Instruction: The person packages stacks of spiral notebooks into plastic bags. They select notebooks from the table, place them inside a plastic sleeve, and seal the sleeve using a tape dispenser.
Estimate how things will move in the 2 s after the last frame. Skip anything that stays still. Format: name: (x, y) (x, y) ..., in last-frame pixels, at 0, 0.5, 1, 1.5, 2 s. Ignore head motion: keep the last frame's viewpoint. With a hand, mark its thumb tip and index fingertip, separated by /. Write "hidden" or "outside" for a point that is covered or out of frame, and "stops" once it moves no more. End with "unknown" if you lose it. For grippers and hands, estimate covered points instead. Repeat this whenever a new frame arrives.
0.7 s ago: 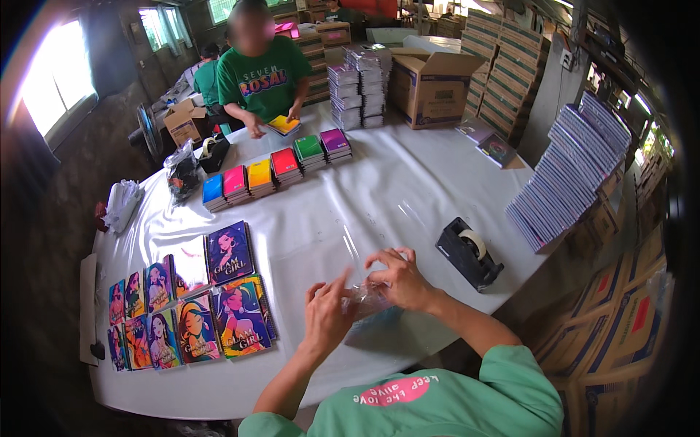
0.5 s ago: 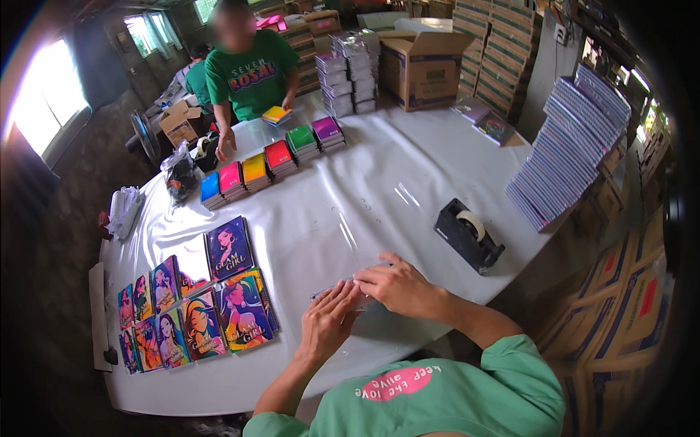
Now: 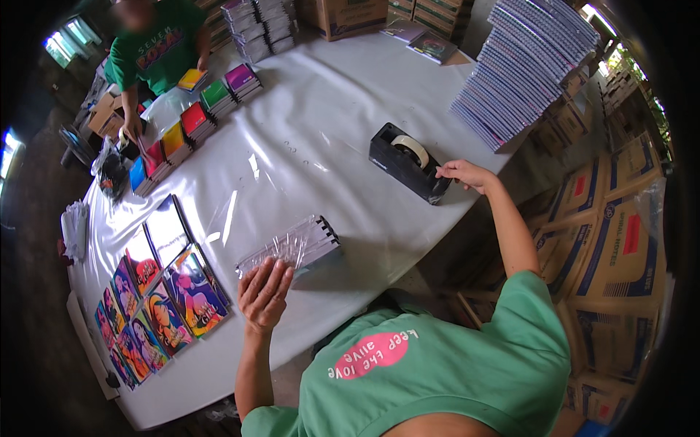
strip of clear tape: (434, 165) (455, 187) (316, 281) (311, 273) hidden
left hand: (278, 278)/(290, 270) (278, 277)/(282, 273) (285, 274)/(277, 268) (296, 287)/(291, 252) (255, 251)/(264, 249)
right hand: (438, 170)/(440, 179) (465, 195)/(463, 198) (334, 263)/(322, 278) (306, 270)/(314, 292) (287, 288)/(250, 240)

